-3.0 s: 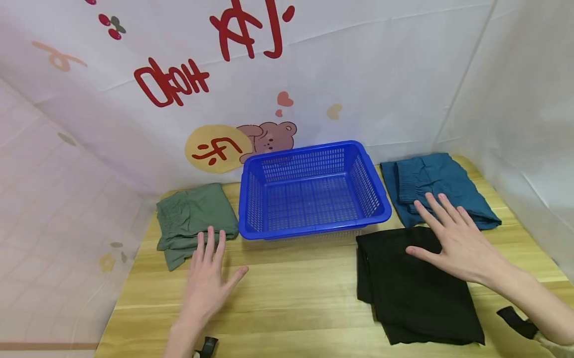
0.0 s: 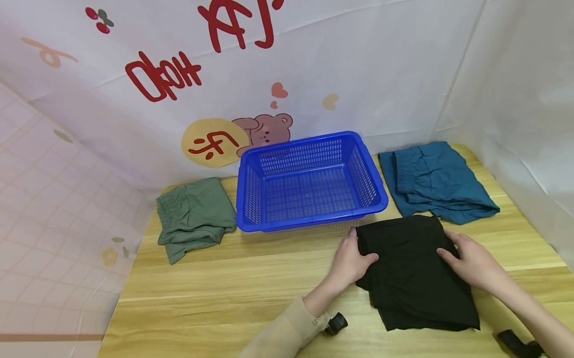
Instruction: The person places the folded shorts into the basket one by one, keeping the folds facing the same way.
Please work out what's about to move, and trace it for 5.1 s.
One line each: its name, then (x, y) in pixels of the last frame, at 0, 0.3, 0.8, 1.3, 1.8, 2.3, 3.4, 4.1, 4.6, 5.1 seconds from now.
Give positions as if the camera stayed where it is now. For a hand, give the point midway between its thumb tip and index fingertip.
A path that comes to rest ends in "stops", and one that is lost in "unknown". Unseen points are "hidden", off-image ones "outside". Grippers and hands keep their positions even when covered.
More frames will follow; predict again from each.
folded black shorts: (413, 271) (413, 273) (407, 275) (390, 275) (368, 276) (341, 277) (338, 288) (331, 257) (323, 246) (312, 211)
left hand: (369, 241) (375, 245) (371, 242) (354, 243) (330, 247) (308, 252) (313, 259) (289, 243) (278, 235) (261, 204)
right hand: (445, 241) (445, 242) (437, 245) (419, 247) (393, 248) (367, 249) (353, 256) (369, 230) (369, 220) (359, 185)

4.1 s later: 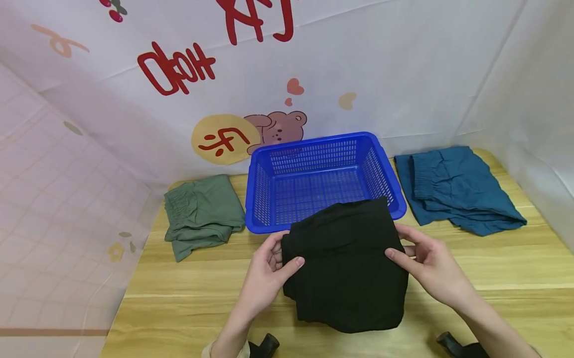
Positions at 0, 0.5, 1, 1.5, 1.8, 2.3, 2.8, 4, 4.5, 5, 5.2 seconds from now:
folded black shorts: (345, 266) (340, 256) (336, 226) (327, 186) (321, 168) (317, 166) (317, 183) (317, 194) (317, 196) stops
left hand: (302, 248) (290, 239) (275, 207) (268, 169) (268, 153) (277, 150) (279, 162) (284, 181) (289, 184) (299, 171) (307, 173)
right hand: (387, 238) (388, 227) (379, 190) (362, 150) (354, 135) (347, 139) (346, 154) (339, 174) (339, 185) (345, 178) (352, 178)

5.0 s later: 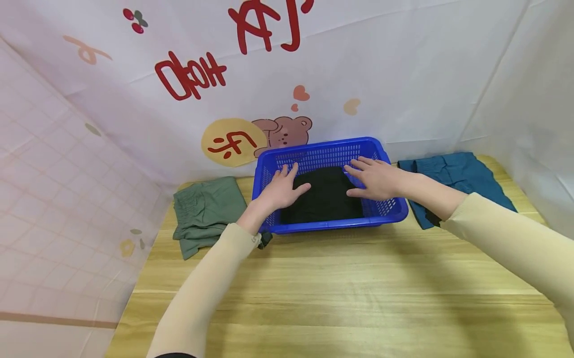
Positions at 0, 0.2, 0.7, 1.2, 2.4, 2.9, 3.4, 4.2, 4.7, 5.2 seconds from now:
folded teal shorts: (460, 179) (460, 179) (460, 179) (460, 179) (460, 179) (460, 179) (460, 179) (460, 179) (462, 197) (479, 216)
left hand: (303, 173) (311, 175) (332, 183) (351, 192) (420, 209) (452, 228) (452, 220) (442, 213) (443, 225) (448, 240)
right hand: (348, 181) (355, 181) (374, 186) (393, 192) (468, 199) (488, 199) (493, 200) (479, 208) (480, 220) (498, 224)

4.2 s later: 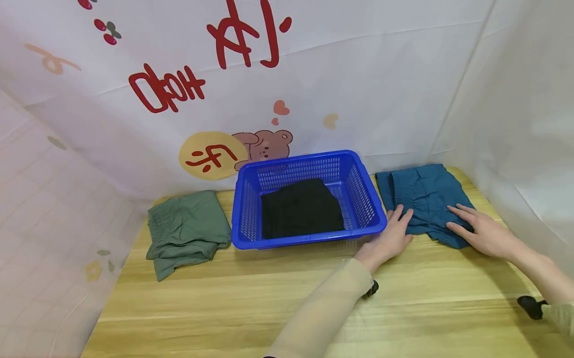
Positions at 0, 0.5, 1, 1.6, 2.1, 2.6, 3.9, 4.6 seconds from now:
folded teal shorts: (429, 203) (431, 212) (442, 232) (448, 238) (454, 252) (459, 269) (420, 294) (379, 301)
left hand: (418, 222) (419, 233) (424, 248) (409, 226) unknown
right hand: (451, 215) (453, 227) (468, 230) (475, 228) (485, 237) (478, 249) (440, 257) (403, 262)

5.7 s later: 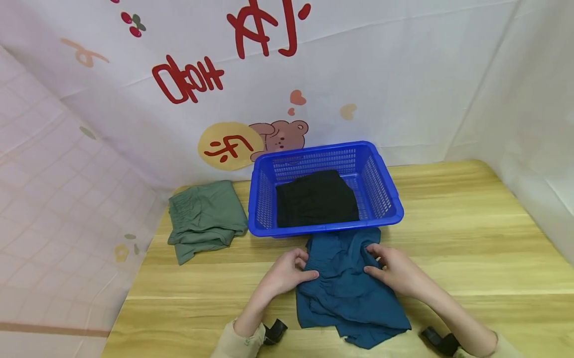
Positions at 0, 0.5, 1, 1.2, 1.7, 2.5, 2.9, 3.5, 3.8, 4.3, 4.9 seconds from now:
folded teal shorts: (346, 284) (340, 285) (337, 286) (337, 286) (337, 285) (344, 249) (349, 242) (336, 218) (329, 202) (312, 171) (269, 167)
left hand: (315, 270) (309, 266) (304, 269) (303, 270) (300, 269) (297, 250) (302, 242) (286, 219) (278, 202) (259, 172) (220, 162)
right hand: (366, 263) (356, 265) (360, 266) (361, 266) (363, 265) (384, 242) (392, 232) (377, 205) (369, 187) (351, 153) (303, 149)

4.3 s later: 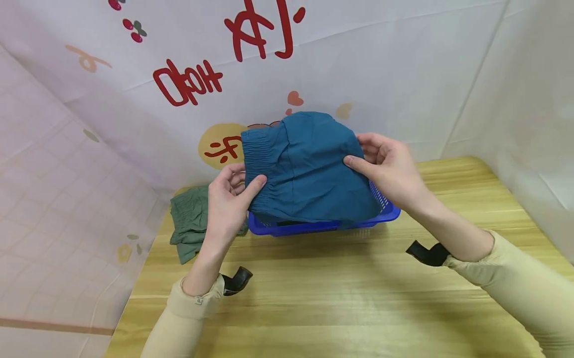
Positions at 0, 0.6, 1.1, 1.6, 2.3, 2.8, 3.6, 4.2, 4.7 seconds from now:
folded teal shorts: (308, 169) (267, 166) (271, 180) (296, 181) (309, 185) (314, 189) (315, 193) stops
left hand: (256, 171) (219, 162) (230, 169) (258, 173) (276, 178) (281, 186) (283, 191) stops
right hand: (345, 152) (300, 148) (303, 158) (323, 161) (334, 164) (336, 168) (332, 180) (336, 188) (336, 184)

